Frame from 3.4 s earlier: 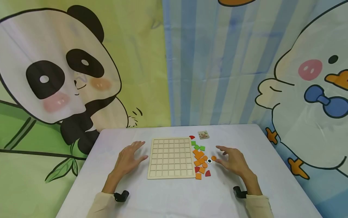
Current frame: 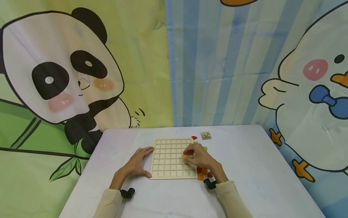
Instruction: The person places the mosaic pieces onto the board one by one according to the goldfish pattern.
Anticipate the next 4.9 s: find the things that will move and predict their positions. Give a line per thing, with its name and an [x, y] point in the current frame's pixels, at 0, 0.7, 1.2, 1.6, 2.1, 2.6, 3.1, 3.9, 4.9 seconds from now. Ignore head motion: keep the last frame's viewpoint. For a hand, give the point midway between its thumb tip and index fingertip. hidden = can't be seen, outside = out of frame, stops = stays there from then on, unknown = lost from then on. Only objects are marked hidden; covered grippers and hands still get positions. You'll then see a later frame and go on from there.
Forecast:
orange round mosaic piece: [185, 156] [170, 160] [162, 160] [158, 161] stops
right hand: [183, 158] [167, 162] [159, 162] [155, 162] [154, 162] [155, 161] [172, 153] [201, 155] [206, 160]

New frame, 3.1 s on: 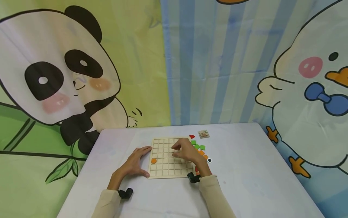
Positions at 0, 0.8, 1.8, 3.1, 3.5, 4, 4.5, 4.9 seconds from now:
orange round mosaic piece: [206, 157] hidden [205, 157] [196, 152] [187, 153] [178, 152] [170, 150] [165, 150]
right hand: [170, 152] [199, 153] [204, 159] [194, 154] [186, 154] [177, 153] [168, 151] [163, 150]

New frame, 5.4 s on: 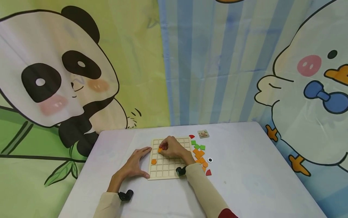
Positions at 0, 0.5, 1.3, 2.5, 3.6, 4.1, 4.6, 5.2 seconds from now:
right hand: [158, 151] [154, 151] [153, 151] [178, 150] [206, 166] stops

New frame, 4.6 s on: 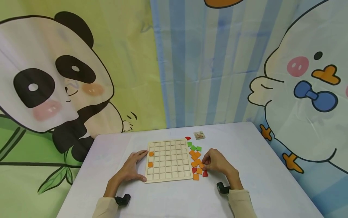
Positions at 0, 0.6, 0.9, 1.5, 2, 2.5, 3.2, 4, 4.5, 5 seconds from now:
orange round mosaic piece: [202, 166] [202, 164] [197, 162] [186, 162] [176, 164] [169, 167] [158, 170] stops
right hand: [201, 168] [201, 166] [196, 164] [185, 166] [175, 168] [168, 169] [157, 172] [155, 172] [155, 171] [167, 167]

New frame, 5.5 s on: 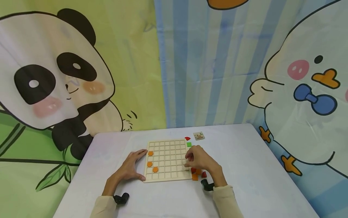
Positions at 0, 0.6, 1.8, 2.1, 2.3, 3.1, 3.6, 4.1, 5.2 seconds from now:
red quarter-circle mosaic piece: [204, 175] [204, 175] [205, 173] [205, 174] [205, 174] [200, 172] [188, 170] [176, 168] [163, 169]
right hand: [184, 164] [201, 171] [203, 176] [203, 176] [203, 177] [199, 173] [186, 171] [173, 169] [161, 169]

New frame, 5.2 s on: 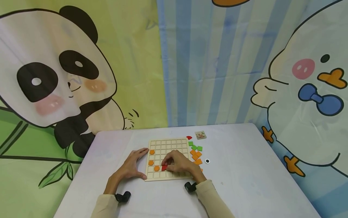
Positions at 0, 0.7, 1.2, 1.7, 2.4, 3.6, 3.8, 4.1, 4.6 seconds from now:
right hand: [162, 168] [161, 168] [161, 168] [161, 168] [161, 168] [167, 161] [172, 160] [170, 162] [162, 166]

